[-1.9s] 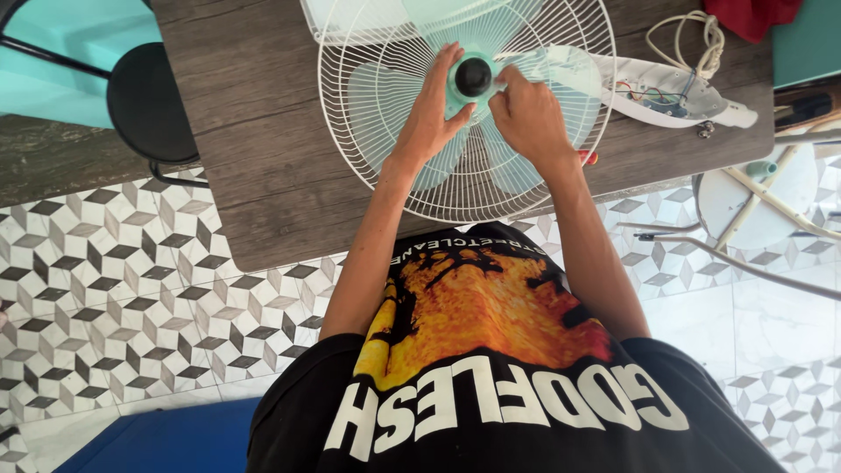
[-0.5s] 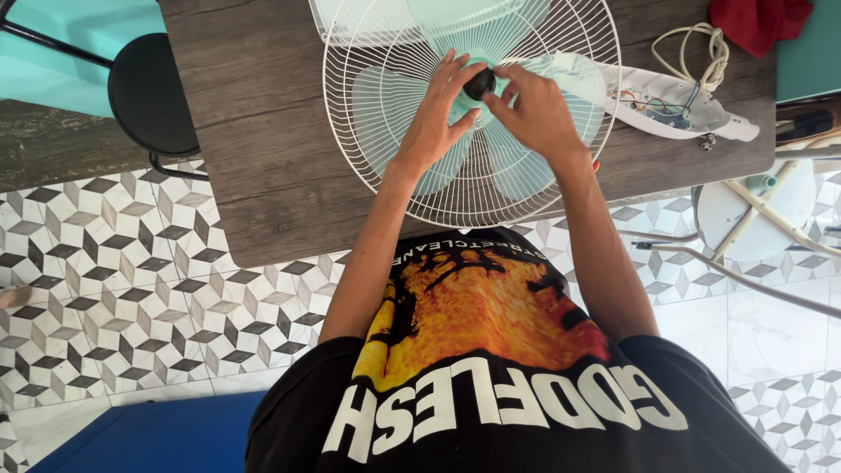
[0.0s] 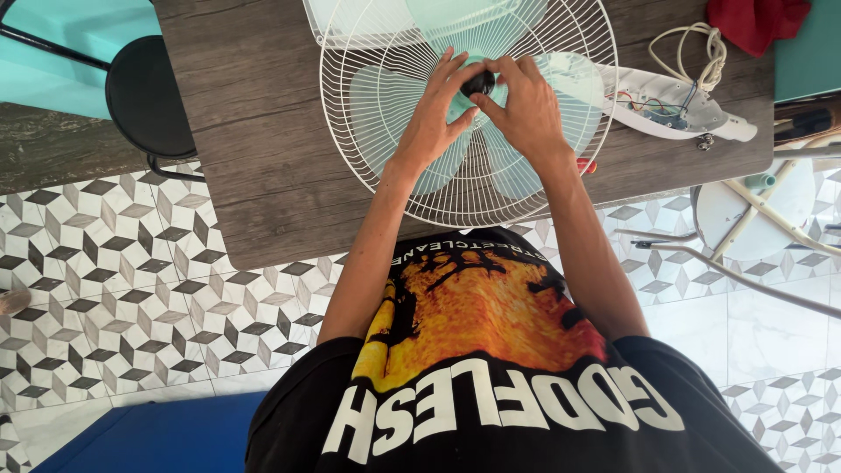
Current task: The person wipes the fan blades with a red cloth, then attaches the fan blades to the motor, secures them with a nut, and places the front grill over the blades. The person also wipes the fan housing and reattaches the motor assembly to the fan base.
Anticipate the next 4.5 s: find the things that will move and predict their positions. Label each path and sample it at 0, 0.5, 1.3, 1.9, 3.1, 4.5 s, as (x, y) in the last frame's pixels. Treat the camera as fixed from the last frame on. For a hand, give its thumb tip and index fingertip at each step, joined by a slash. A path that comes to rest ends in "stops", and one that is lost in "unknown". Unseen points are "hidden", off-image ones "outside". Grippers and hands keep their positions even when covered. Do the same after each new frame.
fan head with white grill and teal blades: (469, 92) (470, 95) (472, 97) (470, 94) (467, 102) (461, 110)
black blade nut: (478, 81) (479, 81) (479, 85) (475, 82) (471, 90) (468, 101)
left hand: (482, 114)/(480, 65) (481, 118)/(478, 67) (481, 117)/(473, 66) (481, 115)/(472, 69) (474, 119)/(467, 59) (462, 133)/(461, 84)
right hand: (473, 99)/(490, 62) (462, 103)/(495, 79) (479, 104)/(478, 64) (471, 100)/(487, 53) (512, 85)/(543, 33) (453, 114)/(489, 100)

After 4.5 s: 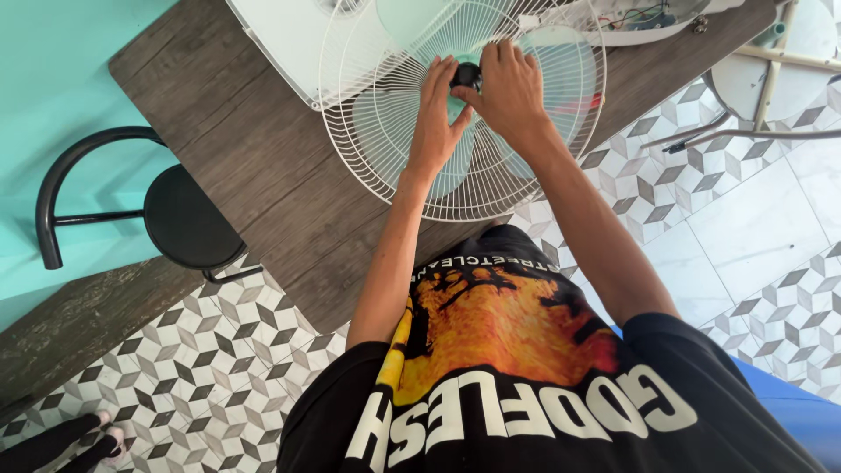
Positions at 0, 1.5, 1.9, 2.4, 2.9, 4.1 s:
fan head with white grill and teal blades: (463, 88) (466, 86) (468, 82) (468, 83) (447, 90) (443, 86)
black blade nut: (467, 76) (467, 83) (467, 80) (468, 77) (448, 85) (457, 78)
left hand: (473, 108)/(453, 64) (484, 129)/(460, 69) (485, 128)/(467, 67) (482, 119)/(461, 62) (465, 124)/(443, 66) (472, 121)/(453, 64)
right hand: (458, 95)/(486, 66) (455, 98)/(490, 84) (467, 103)/(481, 68) (457, 93)/(482, 64) (444, 104)/(464, 69) (450, 95)/(470, 67)

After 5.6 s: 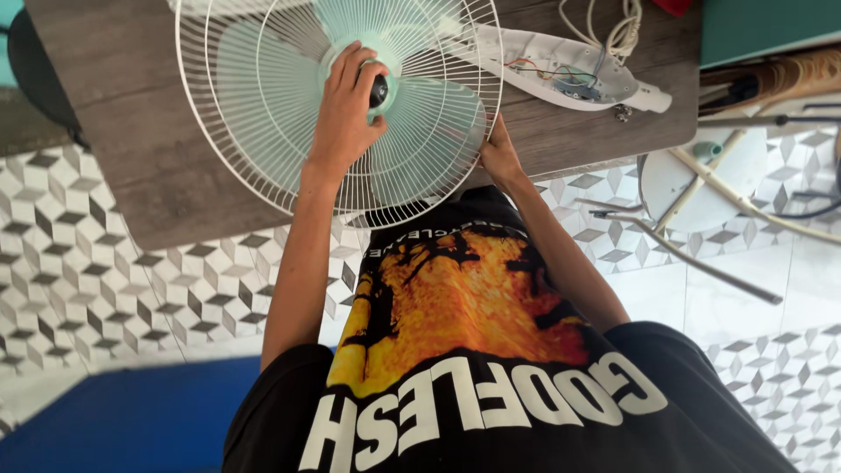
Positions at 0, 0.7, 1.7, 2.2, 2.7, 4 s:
fan head with white grill and teal blades: (342, 76) (343, 78) (346, 109) (356, 129) (359, 130) (374, 117)
black blade nut: (377, 91) (381, 91) (385, 142) (388, 158) stops
white fan control housing: (562, 71) (562, 71) (594, 76) (562, 83) (555, 90) (542, 103)
red cloth: (673, 7) (673, 7) (673, 7) (673, 7) (673, 7) outside
left hand: (382, 118)/(386, 78) (385, 119)/(389, 81) (399, 160)/(402, 138) (475, 159)/(443, 122) (478, 170)/(490, 131) (532, 112)/(513, 105)
right hand: (474, 139)/(480, 110) (484, 114)/(475, 108) (583, 125)/(592, 111) (531, 141)/(545, 113) (530, 165)/(526, 144) outside

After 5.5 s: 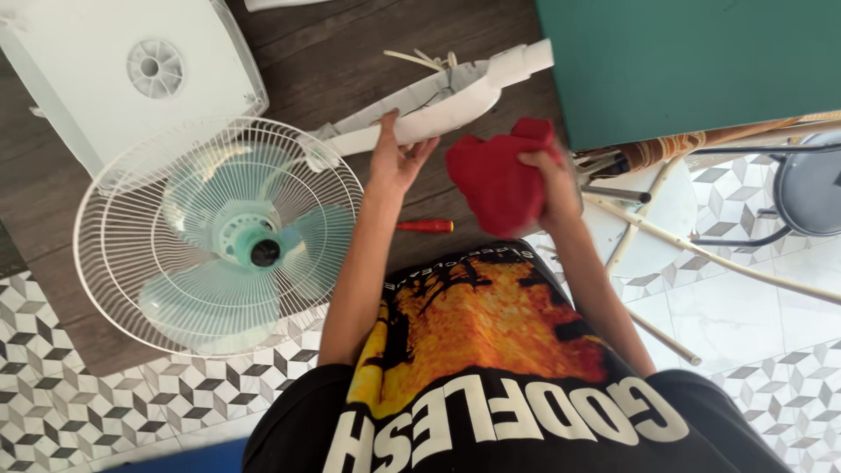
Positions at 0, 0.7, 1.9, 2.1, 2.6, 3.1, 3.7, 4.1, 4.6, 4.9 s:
white fan control housing: (427, 110) (440, 89) (433, 83) (433, 80) (435, 81) (438, 87) (434, 85) (435, 84) (435, 76) (436, 73)
red cloth: (502, 177) (474, 107) (459, 116) (458, 115) (461, 115) (464, 116) (460, 113) (463, 111) (496, 60) (440, 118)
coiled white power cord: (423, 60) (420, 29) outside outside outside outside outside outside outside outside
left hand: (395, 114)/(408, 119) (429, 110)/(442, 111) (434, 23)/(436, 31) (436, 29)/(437, 17) (433, 33)/(428, 27) (454, 48)/(442, 44) (465, 16)/(453, 7) (477, 30)/(464, 37) (482, 23)/(463, 24) (477, 19)/(462, 29)
right hand: (531, 156)/(533, 129) (477, 78)/(512, 65) (462, 93)/(486, 71) (463, 91)/(485, 67) (470, 90)/(487, 72) (473, 90)/(489, 69) (470, 92)/(493, 62) (464, 89)/(497, 64) (476, 77)/(533, 40) (428, 131)/(462, 92)

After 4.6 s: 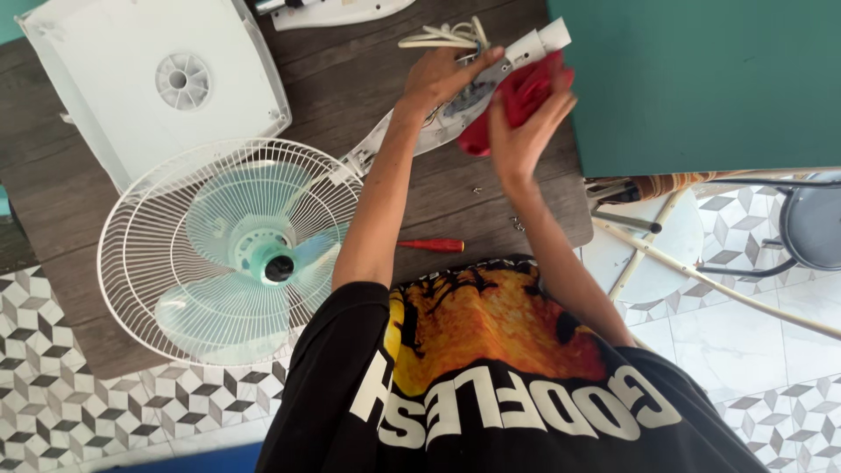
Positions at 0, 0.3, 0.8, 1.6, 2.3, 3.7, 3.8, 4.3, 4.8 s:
white fan control housing: (449, 105) (451, 102) (443, 126) (422, 123) (442, 123) (434, 127) (436, 121) (441, 103) (431, 73)
red cloth: (515, 100) (458, 149) (483, 120) (476, 120) (426, 136) (449, 110) (464, 92) (537, 145) (507, 139)
coiled white power cord: (447, 37) (441, 38) (443, 50) (381, 83) (381, 83) (381, 83) (381, 83) (381, 83) (416, 17)
left hand: (498, 60)/(478, 58) (494, 57)/(477, 63) (486, 83)/(471, 83) (388, 129)/(369, 128) (378, 144)/(372, 118) (378, 141)/(370, 117) (389, 144)/(379, 117) (411, 149)/(403, 110) (399, 132)/(393, 96)
right hand: (490, 109)/(546, 78) (440, 157)/(476, 122) (459, 149)/(467, 111) (453, 148)/(463, 106) (419, 152)/(416, 117) (425, 95)/(429, 74) (454, 75)/(454, 54) (550, 137)/(563, 116) (509, 125)/(531, 74)

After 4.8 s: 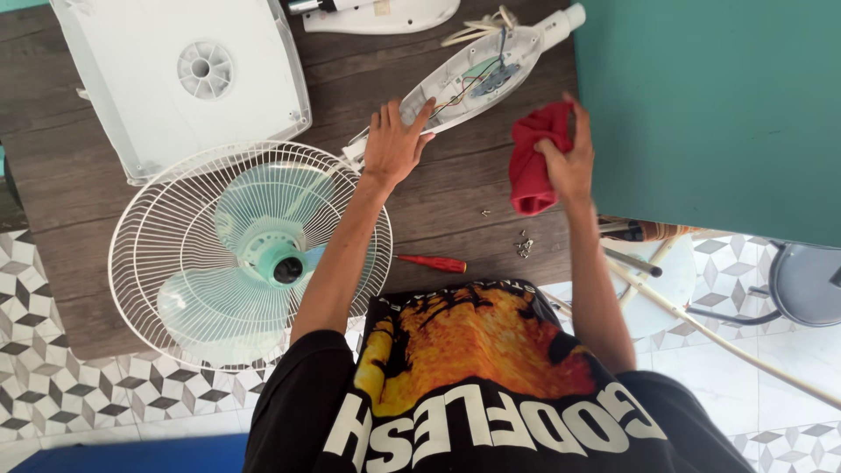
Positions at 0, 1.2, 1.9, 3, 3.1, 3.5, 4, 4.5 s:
white fan control housing: (470, 81) (465, 97) (469, 59) (458, 16) (456, 17) (468, 52) (483, 67) (471, 121)
red cloth: (539, 155) (546, 106) (579, 65) (412, 107) (411, 111) outside (555, 61) (505, 135)
coiled white power cord: (481, 28) (493, 43) (467, 20) (512, 19) (511, 17) outside (498, 4) (523, 51)
left hand: (430, 135)/(430, 99) (417, 134)/(431, 104) (417, 112)/(418, 81) (409, 53)/(400, 64) (409, 56)/(399, 69) (433, 76)/(411, 105) (445, 110)/(424, 100) (438, 153)/(427, 98)
right hand: (542, 142)/(571, 96) (531, 97)/(523, 57) (576, 56)/(590, 13) (400, 108)/(434, 75) (404, 112)/(423, 82) outside (570, 42)/(608, 28) (504, 121)/(518, 93)

